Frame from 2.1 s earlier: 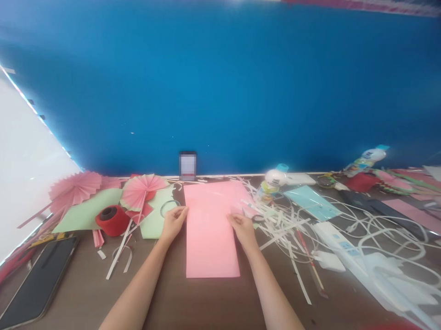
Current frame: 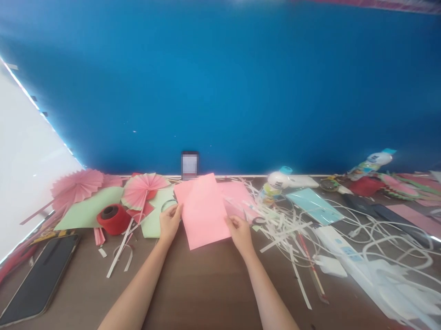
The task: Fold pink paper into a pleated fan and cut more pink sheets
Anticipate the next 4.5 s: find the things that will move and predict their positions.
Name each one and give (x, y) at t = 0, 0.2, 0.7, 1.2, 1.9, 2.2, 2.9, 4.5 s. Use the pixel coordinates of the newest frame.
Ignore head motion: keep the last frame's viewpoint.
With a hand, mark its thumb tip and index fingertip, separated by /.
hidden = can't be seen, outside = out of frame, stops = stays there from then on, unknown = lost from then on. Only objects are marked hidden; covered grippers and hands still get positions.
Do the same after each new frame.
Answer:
creased pink paper sheet: (205, 212) (205, 210) (202, 207) (202, 203) (210, 209) (211, 212) (205, 214) (211, 225)
dark-handled scissors: hidden hidden (238, 209) (238, 209) hidden hidden (247, 231) (252, 223)
left hand: (183, 206)/(184, 205) (181, 206)/(182, 203) (178, 204)/(179, 202) (178, 204)/(180, 201) (190, 211)/(193, 209) (191, 212)/(195, 213) (188, 212)/(186, 202) (192, 222)/(196, 215)
right hand: (226, 216)/(225, 223) (227, 216)/(226, 222) (228, 216)/(227, 221) (231, 215)/(229, 220) (232, 214)/(230, 212) (233, 215)/(230, 216) (253, 214)/(250, 209) (271, 222)/(260, 219)

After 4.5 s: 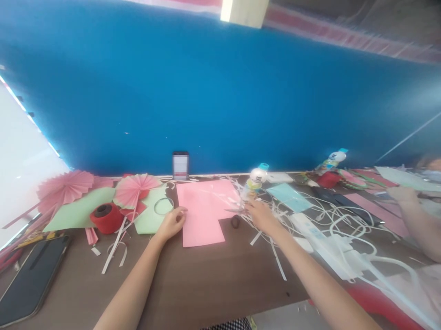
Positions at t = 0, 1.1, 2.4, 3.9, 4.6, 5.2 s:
creased pink paper sheet: (202, 218) (198, 213) (194, 211) (193, 218) stops
dark-handled scissors: (238, 214) (237, 212) (228, 235) (232, 240) (223, 240) (224, 236)
left hand: (184, 216)/(188, 210) (181, 209)/(183, 210) (205, 229)/(204, 218) (208, 243)/(210, 224) unknown
right hand: (254, 212)/(245, 210) (238, 217)/(239, 218) (236, 242)/(227, 233) (228, 239)/(225, 229) (216, 238)/(223, 242) (218, 234)/(225, 238)

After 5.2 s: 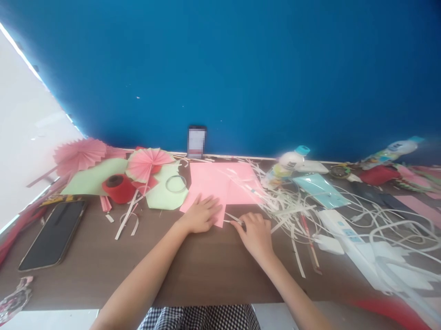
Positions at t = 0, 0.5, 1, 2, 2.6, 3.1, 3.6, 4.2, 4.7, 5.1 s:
dark-handled scissors: (240, 223) (240, 220) (242, 213) (243, 202) (243, 197) (244, 192) (245, 187) (244, 181) (243, 178) (250, 175)
left hand: (216, 219)/(224, 206) (223, 224)/(224, 202) (222, 226)/(222, 201) unknown
right hand: (233, 220)/(240, 225) (233, 218)/(240, 221) (234, 211)/(241, 215) (235, 200)/(243, 205) (237, 194)/(243, 200) (236, 190)/(243, 195) (235, 186)/(243, 189) (237, 180)/(243, 183) (238, 177)/(243, 179) (243, 171)/(247, 176)

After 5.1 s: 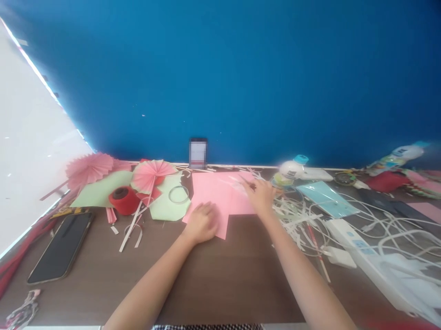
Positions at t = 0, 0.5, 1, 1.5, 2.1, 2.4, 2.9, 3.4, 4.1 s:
creased pink paper sheet: (209, 207) (212, 207) (213, 207) (213, 201) (227, 195) (230, 194) (217, 204) (218, 195) (219, 205)
dark-handled scissors: (250, 185) (245, 213) (255, 210) (264, 213) stops
left hand: (215, 221)/(218, 210) (202, 208)/(196, 201) (198, 205)/(192, 199) (189, 198)/(192, 193) (200, 202)/(198, 194) (223, 232)/(220, 207) (220, 235)/(224, 216) (199, 204)/(195, 189) (203, 204)/(201, 196)
right hand: (243, 181)/(248, 186) (237, 211)/(239, 210) (249, 207)/(248, 205) (219, 224)/(214, 218) (251, 209)/(259, 203) (252, 207)/(260, 203) (234, 213)/(228, 206) (239, 210)/(241, 203) (235, 210)/(236, 206)

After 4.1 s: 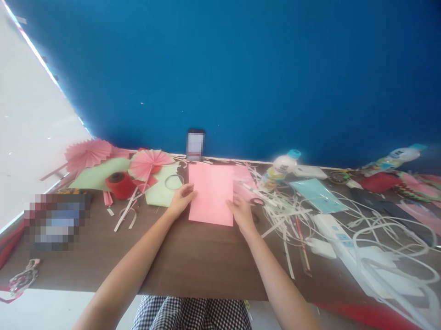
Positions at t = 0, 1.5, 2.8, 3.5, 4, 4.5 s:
creased pink paper sheet: (212, 194) (212, 187) (206, 195) (204, 207) (202, 213) (202, 214)
right hand: (226, 199)/(228, 196) (228, 200)/(237, 187) (253, 201)/(263, 186) (208, 180)/(205, 173) (205, 183)/(203, 181) (206, 181)/(204, 181)

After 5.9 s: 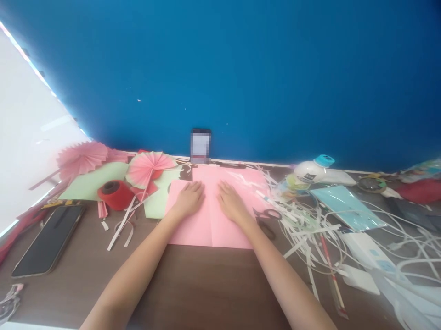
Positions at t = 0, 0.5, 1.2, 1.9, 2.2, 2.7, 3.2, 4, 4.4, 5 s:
creased pink paper sheet: (210, 214) (211, 213) (212, 214) (216, 210) (215, 209) (215, 209) (215, 209) (215, 202) stops

